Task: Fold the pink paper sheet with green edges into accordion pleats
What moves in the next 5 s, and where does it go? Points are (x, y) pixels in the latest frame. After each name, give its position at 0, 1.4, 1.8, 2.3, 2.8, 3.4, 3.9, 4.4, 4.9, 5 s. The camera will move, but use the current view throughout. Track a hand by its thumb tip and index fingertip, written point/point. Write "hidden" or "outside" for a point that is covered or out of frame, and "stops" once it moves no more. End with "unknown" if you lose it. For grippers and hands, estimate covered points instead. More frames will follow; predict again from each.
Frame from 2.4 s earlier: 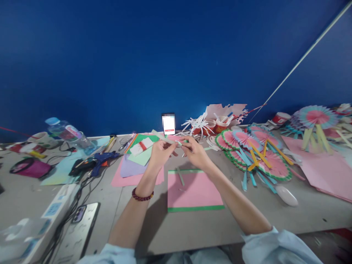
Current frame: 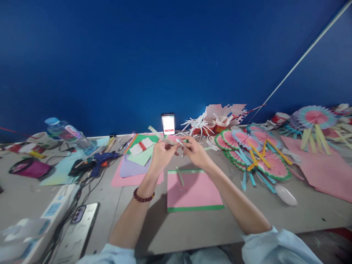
long light green paper strip: (164, 139) (168, 138) (175, 143) (177, 144) (155, 134) (175, 138) (186, 142) (190, 145) (185, 144) (185, 144)
left hand: (183, 144)/(180, 147) (183, 144)/(182, 142) (187, 145)/(184, 145) (188, 146)/(184, 147) (178, 141)/(176, 141) (186, 146)/(179, 143) (191, 156)/(185, 148) (189, 150)/(187, 147) (177, 140)/(176, 139) (177, 141)/(176, 139)
right hand: (182, 149)/(179, 140) (183, 147)/(179, 140) (185, 146)/(182, 139) (185, 146)/(183, 138) (198, 137)/(195, 134) (195, 153)/(192, 152) (188, 137)/(187, 140) (186, 143)/(186, 144) (184, 147)/(181, 149) (185, 148)/(182, 150)

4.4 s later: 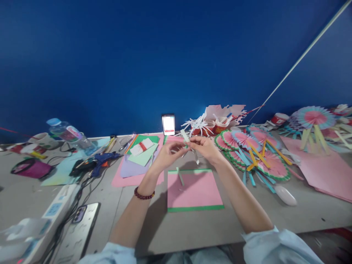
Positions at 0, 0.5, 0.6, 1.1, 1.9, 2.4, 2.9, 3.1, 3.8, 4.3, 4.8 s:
long light green paper strip: (190, 145) (185, 145) (185, 145) (184, 143) (185, 151) (185, 152) (171, 131) (161, 128) (149, 130) (168, 140) (182, 166)
white tape backing strip: hidden hidden hidden hidden hidden hidden (197, 131) (204, 126) (197, 115) (201, 126) hidden
left hand: (189, 151)/(187, 148) (177, 141)/(176, 140) (177, 141)/(176, 139) (176, 141)/(174, 142) (183, 144)/(183, 145) (185, 144)/(183, 146) (158, 132)/(157, 134) (144, 129)/(143, 131) (141, 128)/(141, 131) (166, 137)/(163, 139) (181, 163)/(177, 165)
right hand: (186, 143)/(186, 145) (184, 147)/(181, 150) (185, 148)/(182, 150) (188, 143)/(183, 139) (187, 145)/(181, 145) (187, 143)/(186, 144) (207, 127)/(208, 133) (221, 125)/(224, 128) (197, 124)/(194, 125) (198, 124)/(195, 123) (184, 167)/(182, 178)

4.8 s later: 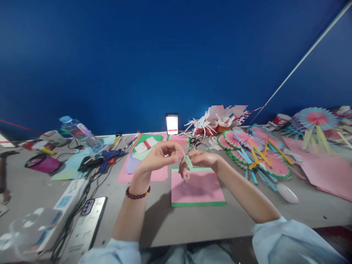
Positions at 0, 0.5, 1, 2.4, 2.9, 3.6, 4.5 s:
long light green paper strip: (187, 161) (201, 182) (186, 195) (184, 202) stops
left hand: (186, 157)/(182, 160) (179, 155)/(182, 156) (172, 216)/(177, 209) (177, 224)/(182, 209) (176, 224)/(180, 211) (177, 223)/(179, 211) (177, 222)/(179, 206)
right hand: (189, 161)/(186, 173) (194, 178)/(195, 179) (178, 195)/(186, 194) (182, 203)/(184, 202) stops

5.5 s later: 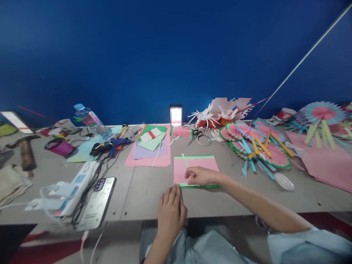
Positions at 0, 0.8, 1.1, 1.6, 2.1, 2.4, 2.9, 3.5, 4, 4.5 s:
left hand: (178, 201)/(180, 185) (178, 200)/(181, 184) (178, 200)/(180, 185) (178, 200)/(180, 185) (182, 201)/(183, 184) (184, 200)/(183, 185) (183, 201)/(183, 185) (181, 200)/(182, 185) (179, 202)/(179, 187) (185, 196)/(186, 181)
right hand: (189, 185)/(186, 181) (195, 186)/(194, 179) (196, 185)/(195, 179) (196, 185)/(195, 179) (196, 185)/(195, 180) (197, 184)/(196, 181) (192, 197)/(186, 185) (209, 201)/(201, 185) (209, 200)/(200, 183) (205, 199)/(197, 184)

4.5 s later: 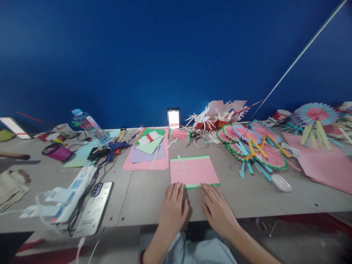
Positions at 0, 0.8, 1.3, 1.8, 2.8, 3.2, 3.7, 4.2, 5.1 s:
short light green paper strip: hidden hidden (212, 136) (211, 136) (235, 196) (238, 202) (218, 151) (220, 165) (209, 206)
left hand: (183, 199)/(184, 184) (179, 202)/(180, 188) (179, 202)/(180, 188) (179, 202)/(179, 188) (179, 202)/(179, 188) (179, 203)/(179, 189) (179, 203)/(180, 189) (180, 202)/(180, 187) (203, 190)/(203, 190)
right hand: (203, 202)/(195, 187) (204, 191)/(197, 185) (212, 143)/(210, 142) (211, 142)/(211, 144) (239, 218)/(229, 200) (245, 221)/(239, 210) (222, 147)/(221, 148) (216, 155)/(218, 159) (201, 199)/(202, 199)

